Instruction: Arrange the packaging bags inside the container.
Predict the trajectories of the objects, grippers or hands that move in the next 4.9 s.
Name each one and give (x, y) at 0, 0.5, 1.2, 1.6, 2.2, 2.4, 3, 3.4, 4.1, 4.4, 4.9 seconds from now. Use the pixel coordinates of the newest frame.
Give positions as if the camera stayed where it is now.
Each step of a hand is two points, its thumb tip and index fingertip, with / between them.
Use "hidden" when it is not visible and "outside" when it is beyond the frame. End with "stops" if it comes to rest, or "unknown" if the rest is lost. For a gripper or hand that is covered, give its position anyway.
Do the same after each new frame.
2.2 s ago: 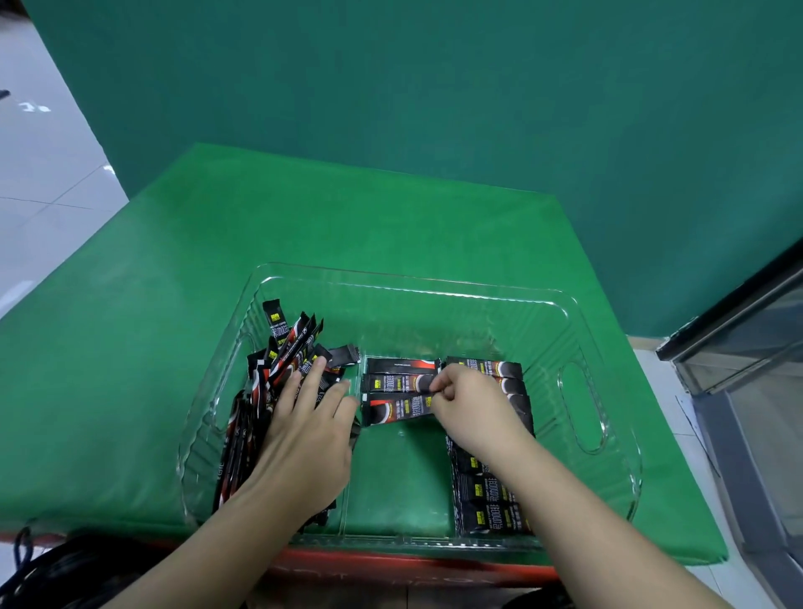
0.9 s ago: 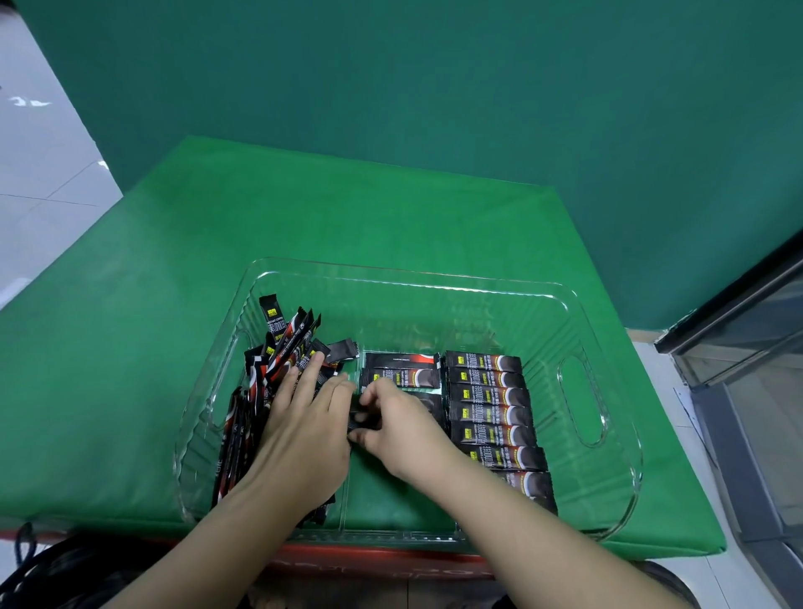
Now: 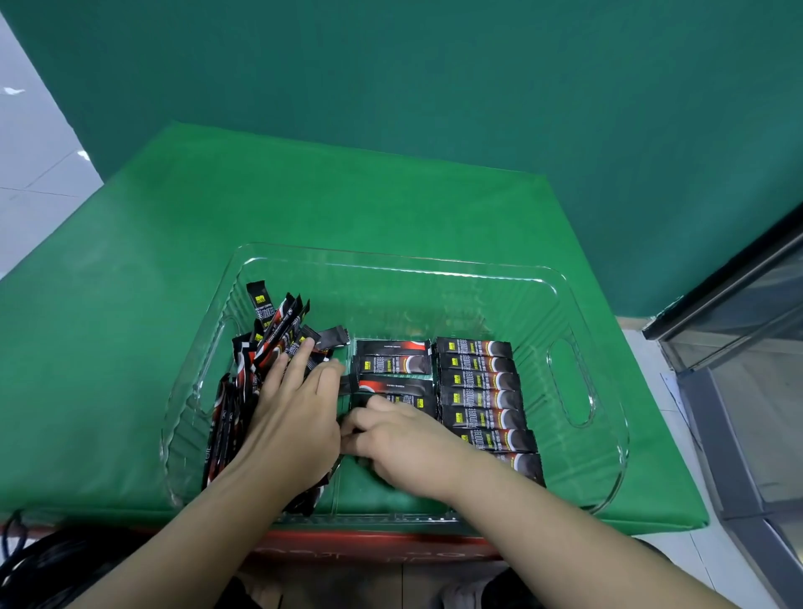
black coffee stick packet: (393, 402) (393, 402) (393, 402) (393, 402) (393, 402) (393, 402) (393, 402) (393, 402) (393, 402) (379, 403) (377, 405)
black coffee stick packet: hidden (347, 479) (378, 472) (373, 460) (375, 432) stops
black and red coffee stick packet: hidden hidden hidden hidden (347, 390) (351, 388) (391, 409) (382, 443) (377, 449) stops
right hand: (367, 446)/(330, 438) (373, 459)/(365, 437) (385, 449)/(385, 427) (388, 441)/(389, 426) (388, 422)/(386, 408) (357, 386)/(360, 358) (425, 385)/(415, 399) (407, 423)/(411, 406) (389, 445)/(384, 419) (382, 432)/(384, 401) (389, 421)/(400, 395)

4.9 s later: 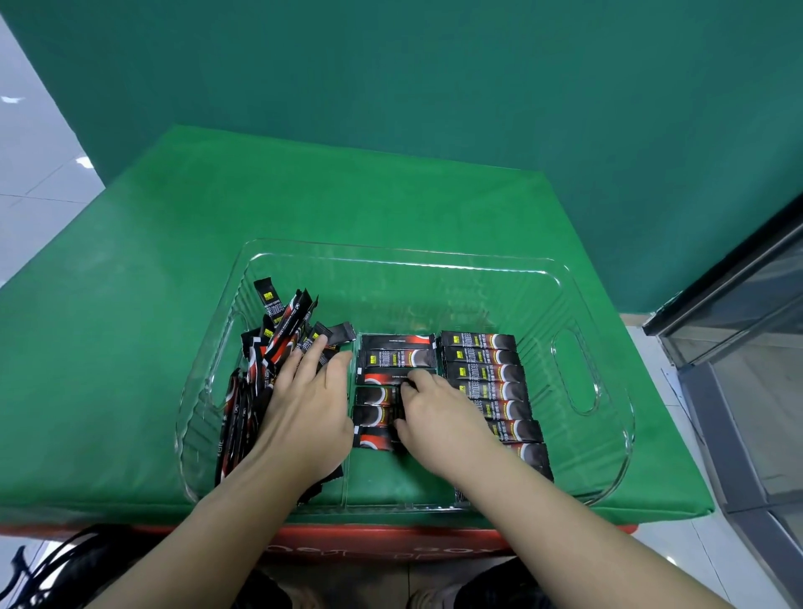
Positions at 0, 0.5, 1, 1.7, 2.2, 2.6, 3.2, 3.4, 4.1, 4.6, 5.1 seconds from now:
black and red coffee stick packet: hidden hidden hidden (352, 397) (386, 380) (401, 464) (385, 465) (385, 465) (381, 465) stops
black coffee stick packet: hidden hidden hidden hidden hidden (357, 386) (384, 402) (412, 451) (399, 491) stops
left hand: (341, 396)/(346, 339) (340, 399)/(345, 342) (333, 426)/(333, 359) (365, 410)/(351, 353) (369, 401)/(353, 387) (371, 388)/(352, 377) (389, 411)/(363, 382) (358, 393)/(361, 367) (346, 392)/(358, 367) stops
right hand: (396, 413)/(406, 388) (390, 446)/(385, 402) (355, 391)/(355, 387) (362, 372)/(356, 379) (415, 360)/(410, 360) (433, 426)/(424, 432) (406, 388)/(406, 385) (438, 428)/(428, 429) (393, 459)/(380, 433) (394, 459)/(400, 437) (393, 472)/(396, 465)

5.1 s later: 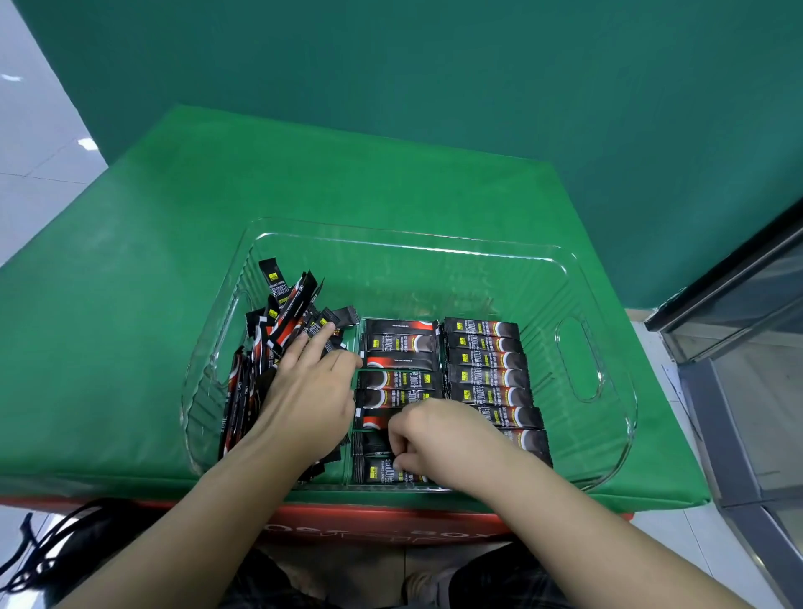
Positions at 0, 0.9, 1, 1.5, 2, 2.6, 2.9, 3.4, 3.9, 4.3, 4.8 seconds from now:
black and red coffee stick packet: (340, 318) (340, 318) (340, 318) (337, 317) (339, 319) (366, 310) (397, 319) (390, 324) stops
left hand: (351, 374)/(361, 350) (329, 372)/(355, 333) (334, 373)/(361, 336) (369, 412)/(333, 393) (338, 424)/(325, 398) (332, 423)/(324, 399) (336, 421)/(325, 402) stops
right hand: (394, 453)/(397, 446) (385, 378)/(384, 364) (376, 355)/(375, 342) (349, 321)/(347, 301) (355, 330)/(349, 319) (387, 311)/(387, 309) (428, 312)/(426, 316) (393, 355)/(390, 346) (387, 421)/(391, 400) (390, 418)/(390, 401) (396, 417)/(393, 403)

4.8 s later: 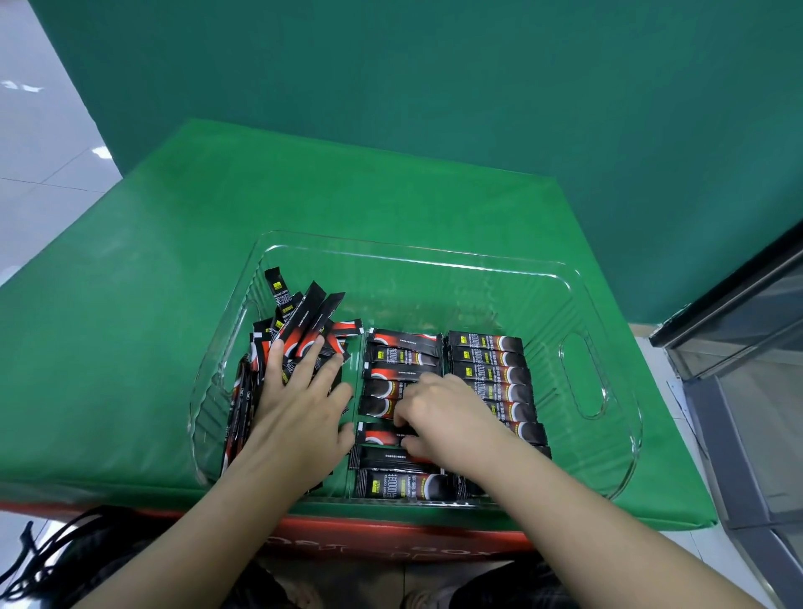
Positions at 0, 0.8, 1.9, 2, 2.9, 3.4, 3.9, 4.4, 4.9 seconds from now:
black coffee stick packet: (319, 321) (319, 321) (326, 310) (348, 315) (399, 346) (403, 355) (402, 358) (402, 365) (388, 380)
black and red coffee stick packet: (301, 315) (301, 315) (307, 299) (332, 304) (320, 324) stops
right hand: (401, 430)/(398, 417) (377, 408)/(380, 381) (340, 311)/(343, 302) (361, 314)/(363, 304) (422, 342)/(415, 328) (422, 346)/(418, 336) (419, 353)/(413, 341) (414, 356)/(412, 360) (388, 401)/(391, 380)

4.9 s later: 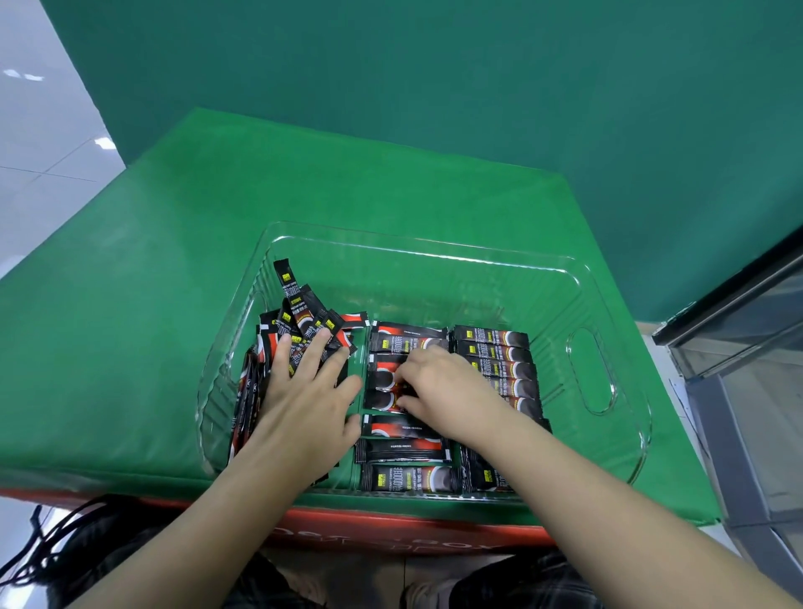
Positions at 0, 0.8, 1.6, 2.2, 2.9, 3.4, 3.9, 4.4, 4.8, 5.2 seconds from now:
right hand: (394, 394)/(396, 373) (402, 399)/(400, 401) (421, 342)/(419, 335) (428, 333)/(419, 329) (397, 389)/(400, 355) (404, 391)/(401, 369) (394, 385)/(398, 364) (420, 362)/(411, 348) (395, 388)/(393, 371) (378, 346)/(375, 327)

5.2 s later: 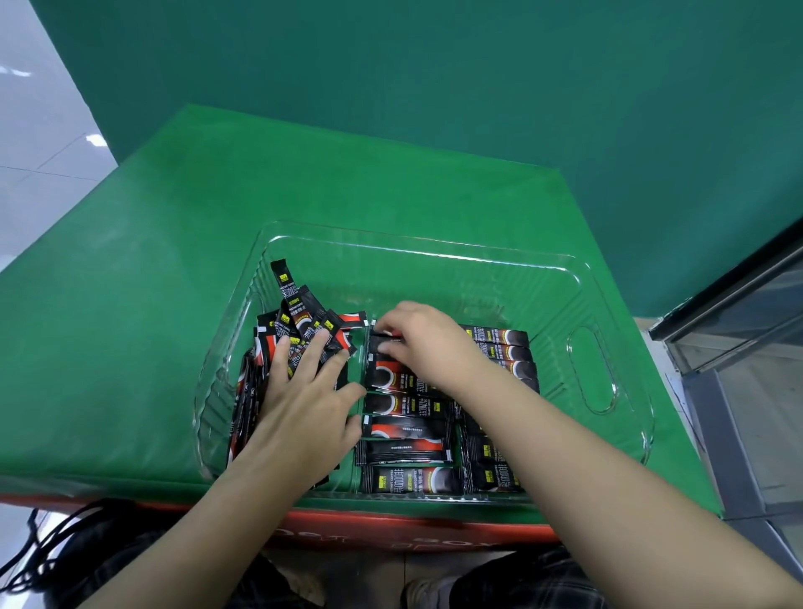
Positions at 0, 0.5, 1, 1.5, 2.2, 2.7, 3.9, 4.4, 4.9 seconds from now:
black coffee stick packet: (403, 380) (403, 380) (403, 380) (403, 380) (388, 376) (383, 376) (397, 381) stops
black and red coffee stick packet: (325, 316) (325, 316) (325, 316) (325, 316) (325, 316) (325, 316) (391, 352) (398, 432) (391, 430)
black coffee stick packet: (351, 320) (348, 320) (407, 337) (407, 407) (394, 404) stops
left hand: (347, 423)/(346, 404) (347, 425)/(347, 408) (348, 431)/(347, 414) (365, 405)/(369, 377) (350, 425)/(350, 406) (347, 425)/(347, 403) (350, 417)/(340, 404) stops
right hand: (377, 347)/(374, 327) (358, 311)/(359, 312) (438, 332)/(434, 336) (427, 393)/(429, 376) (391, 373)/(389, 359) (385, 379)/(379, 360) (407, 356)/(413, 364) (408, 413)/(407, 399) (392, 416)/(389, 399)

